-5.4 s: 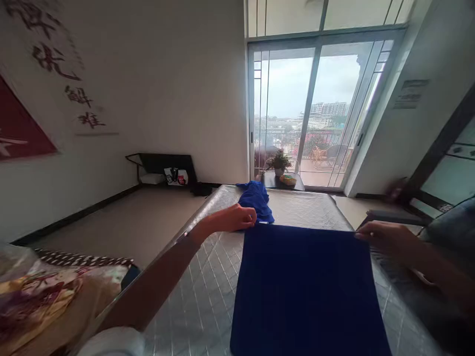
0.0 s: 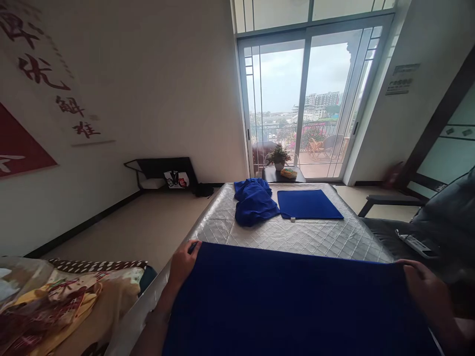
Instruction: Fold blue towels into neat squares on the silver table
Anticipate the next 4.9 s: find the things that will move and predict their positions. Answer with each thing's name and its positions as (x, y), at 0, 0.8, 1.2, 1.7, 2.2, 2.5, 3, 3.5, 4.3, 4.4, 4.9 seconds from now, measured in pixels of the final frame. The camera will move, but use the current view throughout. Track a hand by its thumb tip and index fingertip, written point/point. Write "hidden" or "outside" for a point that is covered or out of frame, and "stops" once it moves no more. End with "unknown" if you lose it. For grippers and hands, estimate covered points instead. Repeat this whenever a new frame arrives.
blue towel: (297, 309) (287, 276) (285, 274) (284, 275) (284, 274) (288, 273) (280, 274) (283, 275) (285, 275) (286, 269) (290, 272)
left hand: (200, 242)/(200, 243) (218, 228)/(220, 225) (278, 243)/(278, 235) (226, 238)/(222, 229) (225, 237)/(221, 229) (226, 237)/(221, 229) (225, 237)/(221, 229) (223, 237)/(218, 229) (230, 235)/(227, 228) stops
right hand: (407, 266)/(397, 264) (354, 237)/(355, 233) (276, 245)/(275, 235) (338, 245)/(343, 237) (342, 244)/(346, 237) (296, 243)/(296, 233) (315, 245)/(319, 235) (336, 246)/(341, 236) (337, 245)/(341, 237) (338, 246)/(342, 237) (287, 241)/(287, 232)

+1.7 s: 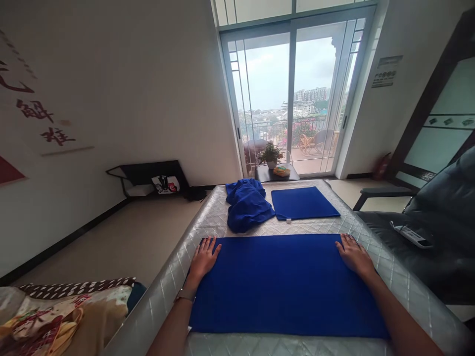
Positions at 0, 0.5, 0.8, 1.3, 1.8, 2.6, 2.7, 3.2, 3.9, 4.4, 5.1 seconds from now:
left hand: (219, 247)/(214, 237) (218, 245)/(213, 236) (219, 245)/(213, 236) (218, 245)/(213, 236) (216, 245)/(210, 237) (223, 243)/(219, 234) (219, 242)/(214, 234) (221, 242)/(215, 234) (220, 242)/(215, 234) (274, 249)/(270, 237) (216, 250)/(207, 242)
right hand: (337, 243)/(341, 234) (341, 243)/(344, 234) (293, 247)/(293, 235) (314, 246)/(316, 234) (335, 245)/(339, 234) (336, 244)/(340, 234) (337, 245)/(340, 235) (284, 245)/(284, 234) (338, 243)/(342, 233) stops

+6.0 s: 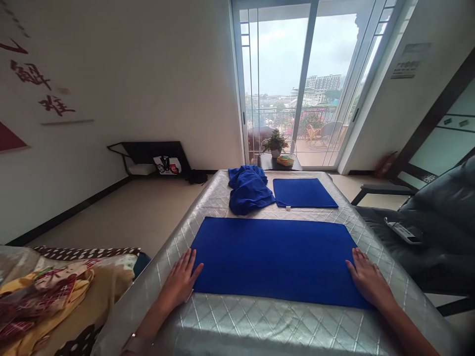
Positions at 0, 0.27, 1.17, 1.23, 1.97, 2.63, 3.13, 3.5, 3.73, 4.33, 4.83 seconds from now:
left hand: (199, 268)/(198, 250) (224, 263)/(219, 246) unknown
right hand: (349, 264)/(354, 251) (318, 266)/(320, 251) (355, 286)/(350, 272) (345, 280)/(339, 267) (348, 273)/(346, 257) (273, 250)/(275, 236) (355, 265)/(357, 252) (293, 237)/(293, 226) (275, 231)/(275, 222) (338, 236)/(340, 228) (338, 234)/(340, 226)

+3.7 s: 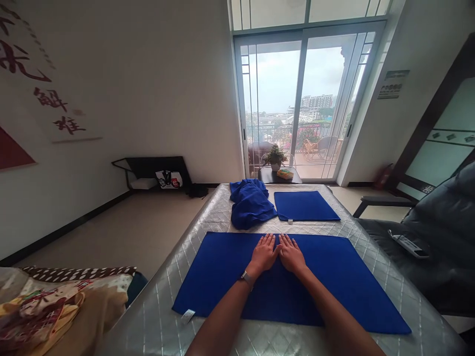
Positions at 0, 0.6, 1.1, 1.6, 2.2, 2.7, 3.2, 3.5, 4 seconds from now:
left hand: (281, 246)/(277, 236) (220, 241)/(212, 233) (221, 239)/(213, 233) (266, 242)/(262, 235) (220, 240)/(215, 231) (223, 238)/(215, 231) (277, 245)/(273, 235) (234, 239)/(229, 231) (242, 239)/(235, 231)
right hand: (278, 246)/(278, 236) (343, 250)/(344, 241) (342, 248)/(344, 240) (289, 241)/(288, 231) (342, 247)/(344, 239) (342, 244)/(344, 238) (278, 244)/(279, 234) (330, 246)/(332, 237) (307, 247)/(308, 236)

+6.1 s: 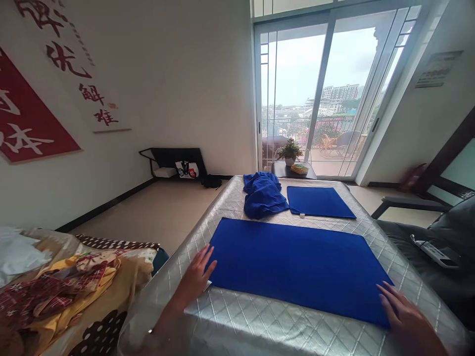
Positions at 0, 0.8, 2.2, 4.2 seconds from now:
left hand: (219, 261)/(219, 248) (292, 261)/(301, 259) (280, 235)/(279, 226) unknown

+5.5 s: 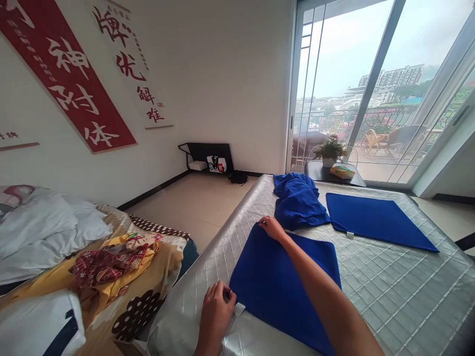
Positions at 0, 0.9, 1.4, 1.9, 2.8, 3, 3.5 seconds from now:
blue towel: (286, 282) outside outside hidden (331, 300) (329, 297) (326, 299)
left hand: (230, 292)/(229, 295) (280, 260)/(272, 251) (368, 342)/(337, 306) unknown
right hand: (260, 224)/(258, 224) outside unknown

